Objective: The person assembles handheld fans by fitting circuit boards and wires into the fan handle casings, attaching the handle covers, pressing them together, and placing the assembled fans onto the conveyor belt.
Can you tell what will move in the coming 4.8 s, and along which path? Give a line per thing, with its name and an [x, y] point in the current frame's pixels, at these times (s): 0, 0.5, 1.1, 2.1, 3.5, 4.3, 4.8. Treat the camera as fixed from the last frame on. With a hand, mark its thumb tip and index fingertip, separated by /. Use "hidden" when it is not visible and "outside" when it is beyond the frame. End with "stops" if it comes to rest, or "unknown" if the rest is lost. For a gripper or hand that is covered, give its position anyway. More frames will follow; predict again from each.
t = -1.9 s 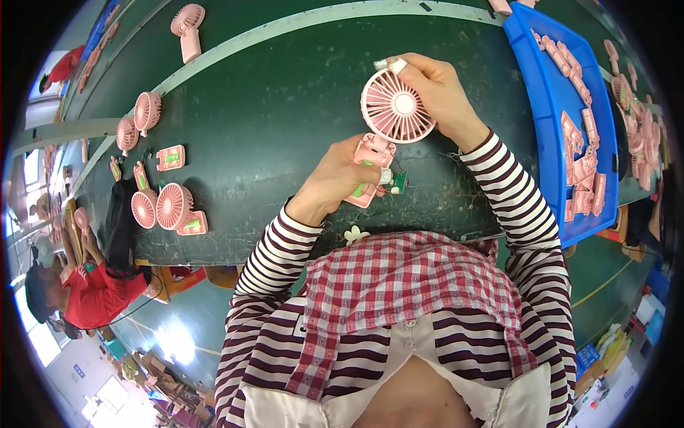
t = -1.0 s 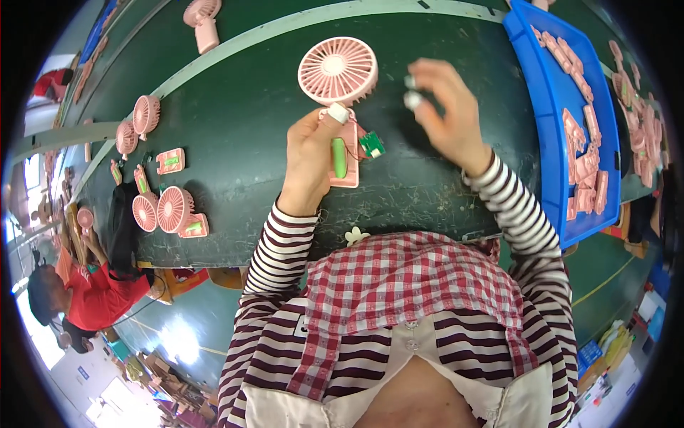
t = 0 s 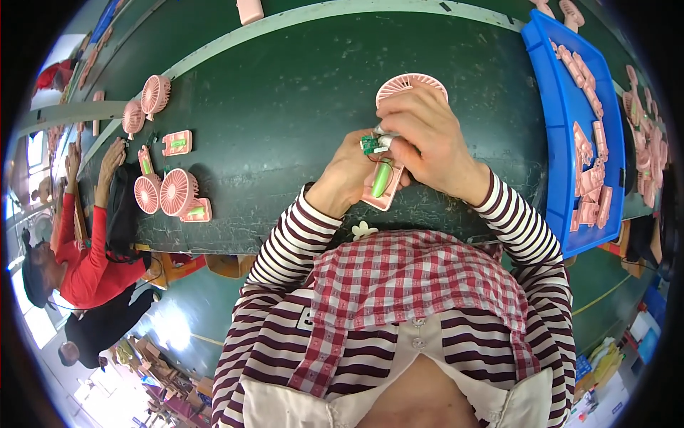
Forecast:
pink handheld fan with wired handle casing: [404, 90] [400, 95] [386, 95] [403, 101] [405, 112] stops
left hand: [394, 136]/[403, 144] [388, 135]/[400, 140] [381, 113]/[398, 115] [388, 110]/[406, 116] [407, 139]/[413, 141] [410, 143]/[415, 146] [407, 138]/[415, 145]
right hand: [400, 139]/[388, 123] [398, 145]/[389, 134] [412, 151]/[412, 144] [436, 129]/[429, 122] [425, 155]/[424, 144] [426, 156]/[429, 149] [426, 151]/[424, 143]

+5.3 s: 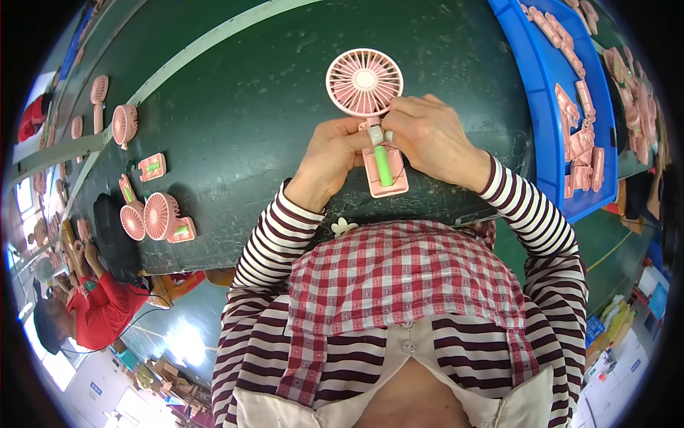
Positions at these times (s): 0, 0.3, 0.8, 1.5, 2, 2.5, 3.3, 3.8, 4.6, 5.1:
pink handheld fan with wired handle casing: [368, 100] [327, 82] [319, 83] [312, 84] [310, 80] [334, 96] [344, 96] [347, 101] stops
pink handle cover: hidden hidden hidden hidden hidden hidden hidden [414, 102] [407, 127] [386, 149]
left hand: [377, 129]/[384, 127] [351, 108]/[359, 100] [342, 106]/[347, 94] [339, 107]/[346, 92] [334, 103]/[341, 90] [351, 118]/[362, 111] [357, 127]/[365, 116] [365, 126]/[372, 121] [373, 129]/[379, 121] [340, 108]/[372, 113]
right hand: [396, 135]/[392, 128] [391, 136]/[396, 103] [381, 156]/[386, 111] [378, 136]/[376, 123] [380, 165]/[379, 122] [434, 159]/[438, 126] [581, 80]/[583, 68] [447, 119]/[451, 61] [414, 158]/[416, 106] [394, 178]/[392, 127]

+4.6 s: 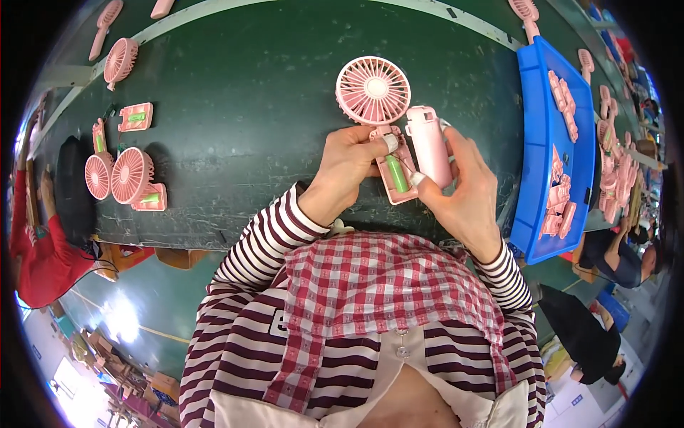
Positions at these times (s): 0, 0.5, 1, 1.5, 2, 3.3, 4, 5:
pink handheld fan with wired handle casing: [377, 107] [381, 106] [382, 107] [375, 105] [370, 105] [361, 106] [364, 92] [316, 5]
pink handle cover: [429, 147] [403, 163] [395, 164] [389, 167] [385, 161] [387, 157] [385, 142] [324, 64]
left hand: [392, 139]/[396, 133] [371, 109]/[393, 123] [368, 109]/[392, 125] [388, 127]/[392, 132] [386, 124]/[390, 126] [394, 135]/[403, 120] [394, 119]/[400, 111] [337, 26]/[341, 25]
right hand: [426, 177]/[442, 131] [402, 191]/[414, 143] [394, 191]/[407, 144] [390, 190]/[404, 145] [395, 172]/[408, 134] [381, 167]/[385, 157] [376, 154]/[378, 143] [385, 109]/[385, 94]

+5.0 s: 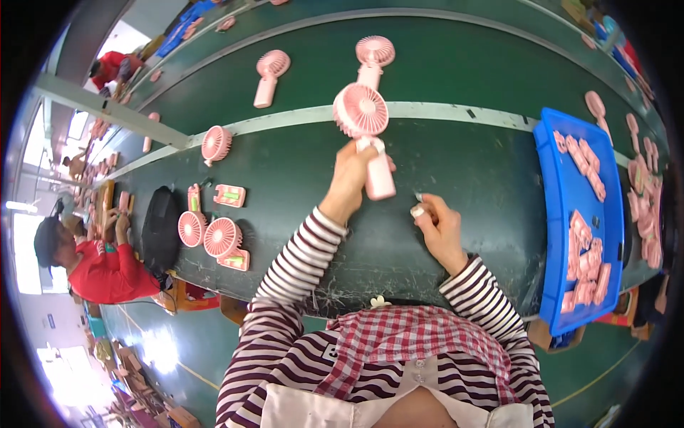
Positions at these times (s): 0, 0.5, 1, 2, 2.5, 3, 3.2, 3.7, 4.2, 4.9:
pink handheld fan with wired handle casing: [364, 124] [320, 62] [376, 73] [376, 73] [376, 73] [376, 73] hidden hidden hidden hidden
pink handle cover: [377, 171] [327, 73] [378, 74] [378, 74] [378, 74] [378, 74] hidden hidden hidden hidden
pink handheld fan with wired handle casing: [224, 242] [224, 242] [224, 242] [385, 221] [464, 192] [491, 191] [477, 206] [434, 212] [414, 195] [423, 200]
left hand: [378, 146]/[382, 143] [330, 79]/[313, 69] [274, 188]/[238, 169] [393, 218]/[390, 198] [381, 212]/[383, 179] [400, 218]/[409, 223] [409, 229]/[413, 231] [425, 252]/[427, 240] [410, 215]/[418, 223] [414, 235]/[420, 239]
right hand: [418, 210]/[419, 198] [422, 209]/[420, 200] [430, 197]/[424, 189] [388, 252]/[409, 199] [476, 205]/[478, 179] [514, 201]/[499, 174] [507, 204]/[490, 182] [456, 191]/[446, 182] [452, 205]/[453, 187] [422, 240]/[418, 224]

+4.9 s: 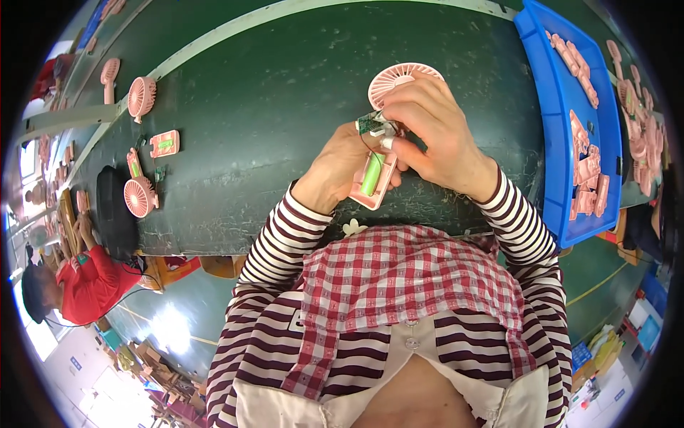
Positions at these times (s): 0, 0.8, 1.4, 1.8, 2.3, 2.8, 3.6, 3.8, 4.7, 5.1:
pink handheld fan with wired handle casing: [393, 88] [404, 98] [378, 92] [387, 97] [388, 98] [387, 98] [384, 101] [383, 100] [390, 111] [391, 112]
left hand: [387, 133]/[396, 137] [392, 139]/[405, 152] [374, 110]/[395, 112] [374, 112]/[394, 117] [370, 110]/[401, 111] [373, 109]/[401, 107] [377, 113]/[401, 116] [380, 116]/[400, 122] [395, 140]/[402, 145] [391, 138]/[399, 141]
right hand: [399, 138]/[391, 116] [395, 146]/[393, 135] [406, 153]/[407, 147] [416, 134]/[410, 123] [425, 124]/[415, 118] [426, 124]/[419, 117] [423, 133]/[414, 125] [421, 140]/[413, 132] [412, 149]/[411, 143] [412, 148]/[411, 144]

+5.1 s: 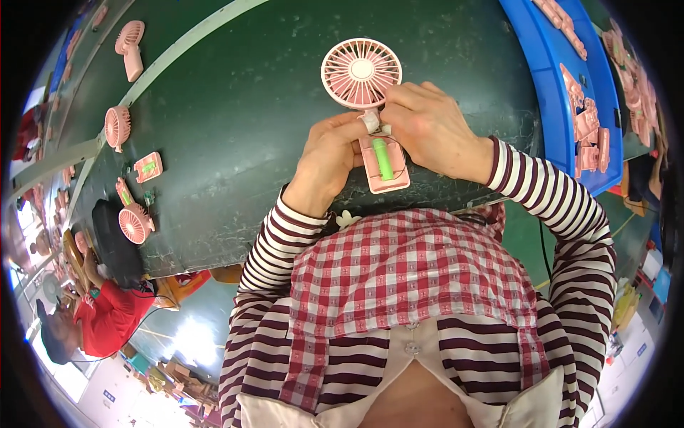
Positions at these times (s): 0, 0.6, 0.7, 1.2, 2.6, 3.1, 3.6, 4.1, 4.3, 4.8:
pink handheld fan with wired handle casing: [366, 92] [313, 72] [313, 72] [321, 74] [329, 79] [333, 85] [331, 81] [332, 76] [335, 73] [341, 85]
pink handle cover: hidden hidden hidden hidden hidden hidden [550, 35] [377, 103] [378, 105] [372, 180]
left hand: [371, 119]/[381, 121] [341, 96]/[345, 83] [342, 96]/[347, 83] [347, 101]/[350, 88] [348, 107]/[356, 98] [350, 110]/[359, 106] [349, 104]/[359, 103] [358, 117]/[365, 111] [358, 116]/[367, 111] [362, 108]/[371, 109]
right hand: [395, 126]/[393, 122] [374, 165]/[386, 101] [371, 170]/[379, 106] [386, 154]/[386, 91] [464, 114]/[468, 68] [561, 72]/[553, 53] [565, 53]/[561, 26] [396, 126]/[387, 85] [402, 123]/[390, 82] [402, 186]/[384, 149]

